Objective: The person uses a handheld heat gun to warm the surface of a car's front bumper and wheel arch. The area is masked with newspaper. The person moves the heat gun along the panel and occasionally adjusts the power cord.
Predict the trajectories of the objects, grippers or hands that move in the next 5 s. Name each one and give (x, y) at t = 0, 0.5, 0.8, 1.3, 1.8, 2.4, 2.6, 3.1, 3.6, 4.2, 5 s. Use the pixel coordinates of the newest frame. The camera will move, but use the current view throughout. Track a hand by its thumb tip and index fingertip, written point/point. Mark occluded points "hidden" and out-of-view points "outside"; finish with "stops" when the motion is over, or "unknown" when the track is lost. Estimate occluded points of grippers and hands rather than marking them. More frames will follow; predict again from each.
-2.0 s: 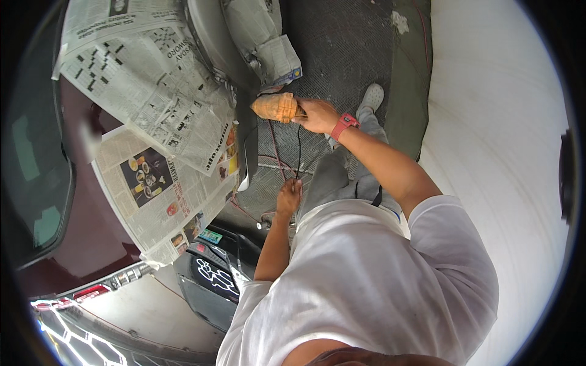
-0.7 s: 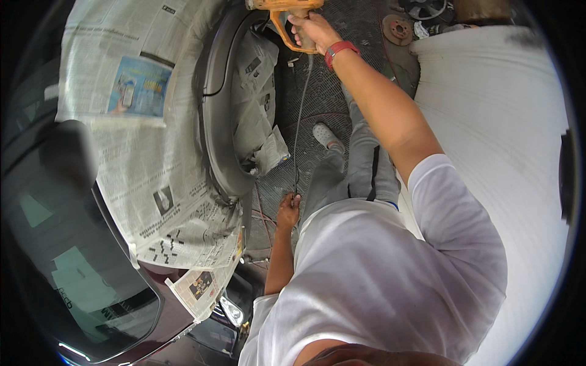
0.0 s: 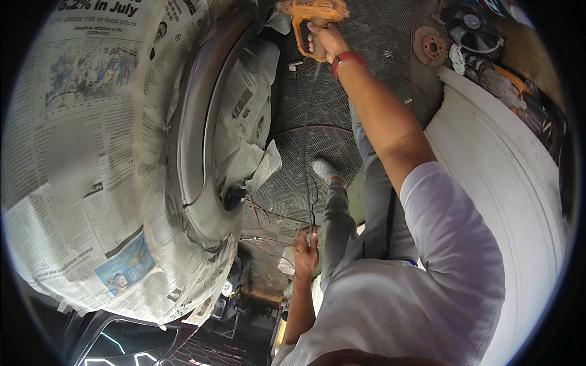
orange heat gun: (316, 11) (320, 61) (304, 134) (264, 235) (273, 233) (279, 212) (290, 187) (296, 148) (310, 79) (301, 88) (279, 208)
black power cord: (306, 169) (296, 187) (302, 201) (304, 235) (309, 236) (317, 221) (315, 210) (311, 180) (308, 170) (302, 181) (326, 211)
left hand: (315, 234)/(311, 230) (316, 234)/(318, 233) (311, 243)/(313, 241) (308, 250)/(310, 247) (314, 249)/(315, 246) (322, 242)/(322, 238) (325, 238)/(325, 235) (326, 228)/(327, 225) (328, 220)/(328, 217) (329, 217)/(331, 213) (325, 230)/(325, 228)
right hand: (307, 24)/(310, 27) (306, 83)/(309, 78) (291, 163)/(295, 144) (281, 246)/(277, 235) (288, 231)/(279, 228) (292, 212)/(285, 205) (303, 197)/(298, 189) (293, 165)/(292, 152) (303, 97)/(302, 91) (289, 102)/(291, 98) (289, 207)/(283, 200)

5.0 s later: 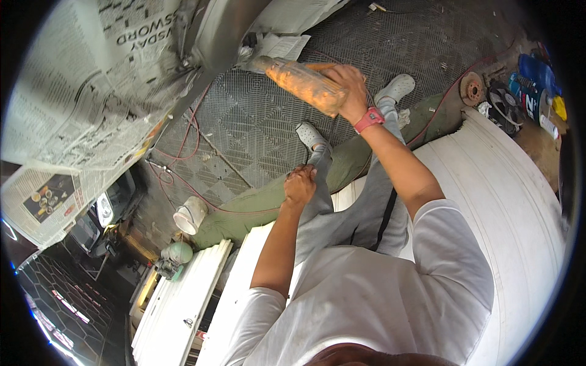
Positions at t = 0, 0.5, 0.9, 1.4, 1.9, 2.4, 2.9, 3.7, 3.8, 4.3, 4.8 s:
orange heat gun: (304, 85) (248, 121) (206, 154) (237, 125) outside hidden outside hidden hidden hidden hidden
black power cord: (328, 146) (283, 190) (275, 200) (276, 188) (292, 155) (360, 70) (394, 60) (472, 6) (481, 8) hidden hidden
left hand: (313, 171)/(309, 170) (266, 199)/(274, 199) (261, 203)/(269, 203) (258, 193)/(267, 195) (285, 172)/(276, 169) (327, 137)/(308, 129) (385, 77)/(368, 83) (480, 16)/(464, 10) (491, 17)/(481, 13) unknown
right hand: (321, 91)/(322, 75) (254, 140)/(258, 129) (216, 171)/(216, 157) (238, 156)/(242, 144) (468, 35)/(453, 30) (500, 2)/(493, 4) (461, 7)/(457, 6) unknown

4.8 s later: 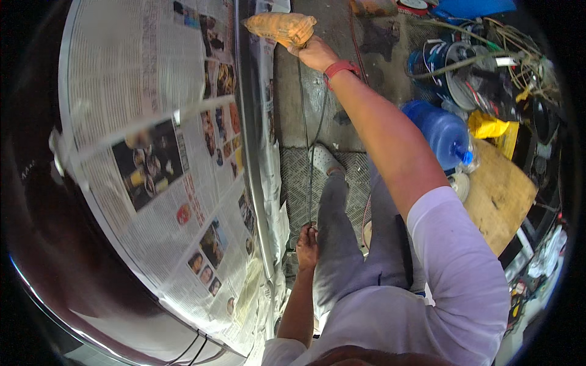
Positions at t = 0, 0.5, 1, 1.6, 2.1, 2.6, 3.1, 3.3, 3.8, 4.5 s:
orange heat gun: (281, 27) outside (300, 47) (302, 213) (298, 259) (300, 215) (301, 107) (298, 60) outside hidden
black power cord: (312, 156) (333, 87) (354, 134) (352, 229) (335, 224) (340, 230) (350, 169) (352, 135) (337, 73) outside
left hand: (311, 229)/(311, 224) (352, 162)/(349, 162) (369, 198)/(360, 194) (375, 242)/(363, 239) (364, 254)/(351, 247) (361, 248)/(350, 242) (370, 222)/(357, 218) (375, 192)/(362, 190) (348, 148)/(342, 143) (311, 44)/(310, 40)
right hand: (289, 46)/(291, 37) outside (314, 61)/(309, 49) (314, 211)/(307, 203) (308, 254)/(299, 249) (310, 213)/(301, 207) (318, 115)/(312, 106) (313, 74)/(308, 62) outside unknown

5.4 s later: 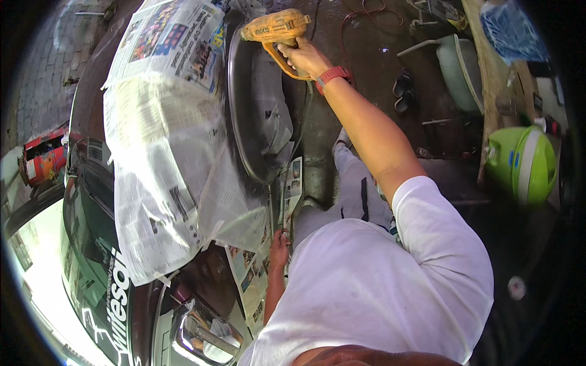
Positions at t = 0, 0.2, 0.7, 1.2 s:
orange heat gun: (277, 27) (281, 9) (300, 88) (276, 34)
black power cord: (298, 142) (299, 116) (295, 142) (308, 124)
left hand: (283, 235)/(285, 231) (285, 217)/(287, 213) (294, 175)/(296, 173) (313, 154)/(314, 154)
right hand: (279, 47)/(284, 47) (282, 24)/(290, 23) (317, 89)/(311, 78) (299, 47)/(292, 43)

